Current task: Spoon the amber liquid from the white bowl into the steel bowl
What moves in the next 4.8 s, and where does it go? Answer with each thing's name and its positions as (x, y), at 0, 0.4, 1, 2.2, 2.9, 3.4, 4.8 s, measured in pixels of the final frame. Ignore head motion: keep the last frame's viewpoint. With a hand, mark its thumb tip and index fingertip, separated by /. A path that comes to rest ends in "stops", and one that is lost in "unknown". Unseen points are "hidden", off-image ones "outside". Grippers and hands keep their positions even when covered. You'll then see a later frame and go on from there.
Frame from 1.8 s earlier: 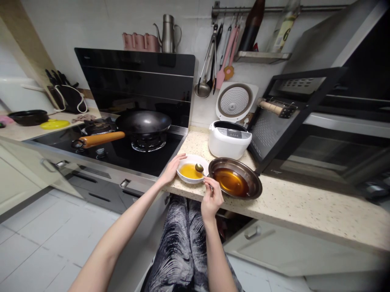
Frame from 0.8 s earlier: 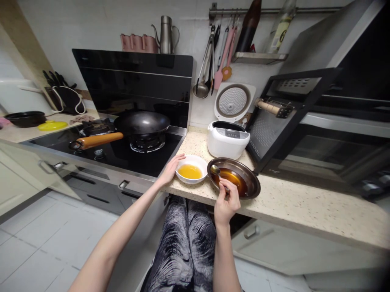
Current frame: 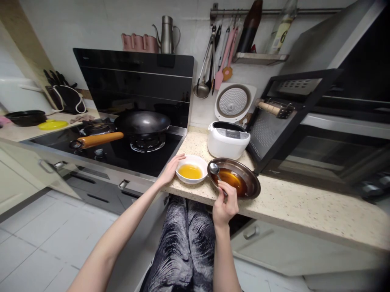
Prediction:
small metal spoon: (217, 174) (200, 176) (198, 175) (205, 173) (221, 175) (219, 176) (197, 175)
right hand: (221, 189)/(218, 185) (206, 183)/(203, 180) (202, 180)/(198, 178) (212, 186)/(209, 183) (225, 186)/(222, 183) (222, 193)/(212, 183) (201, 180)/(197, 178)

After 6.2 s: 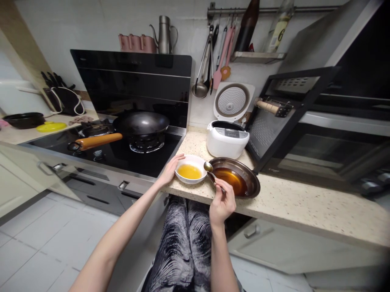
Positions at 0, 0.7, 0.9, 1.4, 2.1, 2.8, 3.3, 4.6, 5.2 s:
small metal spoon: (212, 173) (218, 176) (218, 175) (221, 175) (198, 177) (195, 176) (193, 174) (193, 173) (197, 172)
right hand: (219, 186)/(215, 183) (220, 186)/(217, 182) (219, 189)/(212, 182) (223, 188)/(219, 183) (202, 182)/(197, 180) (201, 180)/(197, 179) (199, 179)/(195, 178) (200, 181)/(196, 180) (206, 181)/(201, 181)

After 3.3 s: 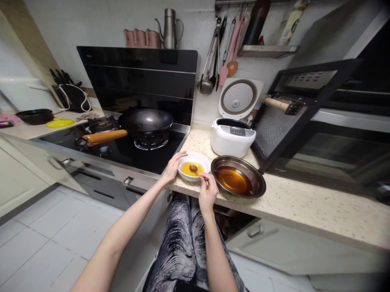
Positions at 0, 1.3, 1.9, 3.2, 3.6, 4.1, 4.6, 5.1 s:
small metal spoon: (197, 172) (198, 171) (202, 170) (226, 175) (226, 176) (202, 172) (200, 174) (198, 172)
right hand: (203, 177)/(199, 176) (205, 179)/(200, 178) (211, 180)/(206, 179) (226, 188)/(219, 182) (227, 189)/(219, 182) (207, 182)/(202, 179) stops

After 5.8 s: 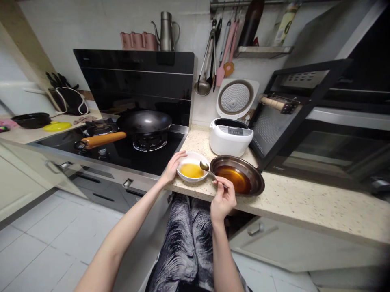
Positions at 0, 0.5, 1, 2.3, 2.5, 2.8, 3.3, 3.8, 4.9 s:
small metal spoon: (208, 170) (224, 172) (223, 175) (199, 173) (198, 171) (197, 171) (195, 171) (197, 171) (198, 171)
right hand: (221, 182)/(217, 181) (229, 184)/(226, 181) (223, 188)/(215, 180) (206, 179)/(202, 178) (206, 178)/(201, 177) (204, 177)/(200, 176) (202, 177)/(198, 176) (205, 177)/(200, 176) (208, 179)/(202, 181)

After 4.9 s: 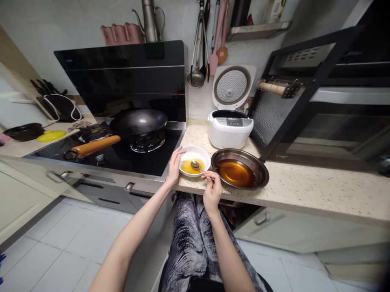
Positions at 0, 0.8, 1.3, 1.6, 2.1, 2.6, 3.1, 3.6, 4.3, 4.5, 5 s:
small metal spoon: (199, 169) (208, 166) (224, 165) (228, 168) (226, 169) (211, 166) (201, 171) (200, 172) (203, 170) (204, 170) (213, 164)
right hand: (210, 176)/(204, 178) (222, 176)/(216, 176) (237, 177)/(232, 176) (232, 179)/(226, 177) (228, 184)/(217, 180) (221, 180)/(216, 179) (209, 179)/(203, 178) (212, 179)/(207, 179) (218, 179)/(212, 179) (219, 178)/(213, 178) (231, 175)/(226, 175)

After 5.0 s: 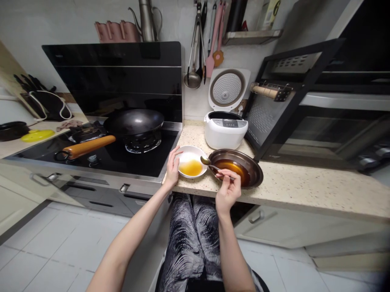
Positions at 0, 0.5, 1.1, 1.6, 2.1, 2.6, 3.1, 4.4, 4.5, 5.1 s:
small metal spoon: (210, 165) (222, 168) (223, 169) (201, 170) (198, 172) (200, 169) (206, 165) (223, 168) (223, 168) (201, 173)
right hand: (228, 175)/(223, 175) (230, 180)/(224, 177) (226, 183)/(219, 179) (210, 182)/(205, 181) (207, 180)/(202, 179) (213, 180)/(207, 180) (220, 175)/(215, 174) (225, 182)/(218, 178) (228, 182)/(223, 179) (209, 181)/(203, 180)

